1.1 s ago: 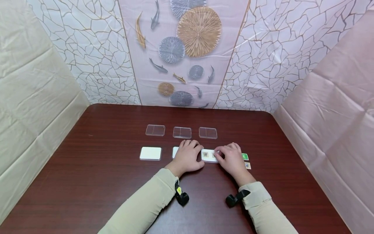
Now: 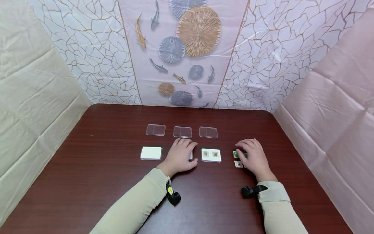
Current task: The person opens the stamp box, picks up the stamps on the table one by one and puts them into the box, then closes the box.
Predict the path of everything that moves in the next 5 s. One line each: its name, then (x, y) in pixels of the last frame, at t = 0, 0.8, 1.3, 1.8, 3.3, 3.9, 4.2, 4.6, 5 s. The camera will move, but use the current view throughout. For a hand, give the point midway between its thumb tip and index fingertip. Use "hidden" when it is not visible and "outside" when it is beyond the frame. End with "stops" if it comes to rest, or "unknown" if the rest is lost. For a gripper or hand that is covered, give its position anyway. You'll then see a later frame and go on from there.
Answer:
green stamp: (236, 155) (236, 154) (235, 154) (235, 154) (221, 148) (199, 146) (190, 146) (182, 149) (179, 150)
left hand: (200, 151) (183, 151) (183, 151) (183, 151) (183, 151) (181, 151) stops
right hand: (239, 148) (239, 153) (239, 154) (238, 153) (224, 147) (202, 146) (193, 146) (184, 148) (181, 149)

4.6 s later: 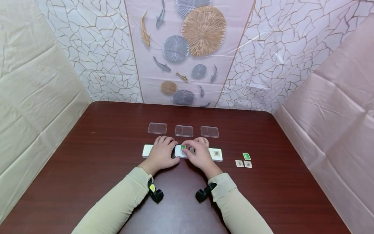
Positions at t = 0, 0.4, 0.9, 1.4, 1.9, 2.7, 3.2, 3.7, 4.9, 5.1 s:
green stamp: (184, 148) (181, 148) (180, 149) stops
right hand: (187, 147) (184, 148) (182, 149) (180, 149) (181, 147) (235, 146) (251, 152) stops

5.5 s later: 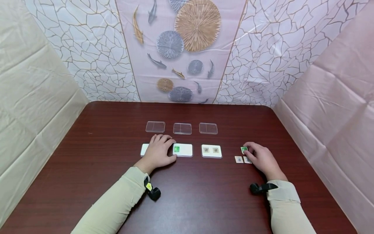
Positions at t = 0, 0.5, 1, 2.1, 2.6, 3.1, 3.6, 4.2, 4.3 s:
green stamp: (244, 150) (243, 149) (226, 146) (186, 147) stops
right hand: (247, 149) (247, 148) (230, 144) (189, 147) (189, 147) (189, 149) (189, 149) (205, 142) (209, 142)

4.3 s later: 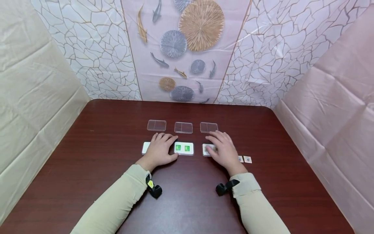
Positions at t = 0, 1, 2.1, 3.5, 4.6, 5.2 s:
cream stamp with dark picture: (241, 159) (241, 159) (238, 158) (236, 156) (219, 145) (182, 142)
left hand: (181, 145) (159, 146) (159, 147) (159, 147) (158, 147) (155, 147)
right hand: (210, 142) (243, 157) (242, 157) (240, 156) (224, 144) (187, 140)

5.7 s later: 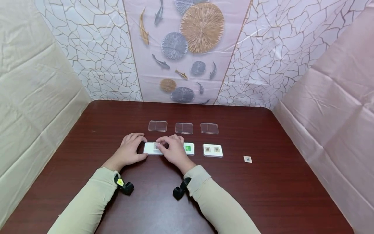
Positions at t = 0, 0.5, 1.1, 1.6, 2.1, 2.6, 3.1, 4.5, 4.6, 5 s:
cream stamp with dark picture: (157, 146) (150, 147) stops
right hand: (161, 143) (154, 144) (153, 144) (152, 143) (154, 144) (186, 147) (226, 146) (251, 157) stops

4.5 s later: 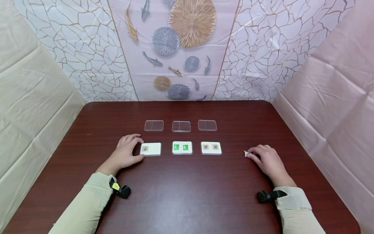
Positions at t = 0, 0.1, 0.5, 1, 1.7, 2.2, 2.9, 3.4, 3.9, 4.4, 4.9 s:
cream stamp with dark picture: (247, 153) (247, 154) (246, 152) (238, 144) (187, 138) (159, 144) (154, 147) stops
right hand: (251, 154) (251, 154) (250, 151) (241, 142) (192, 137) (164, 142) (158, 145) (158, 145) (159, 137) (162, 125) (160, 126)

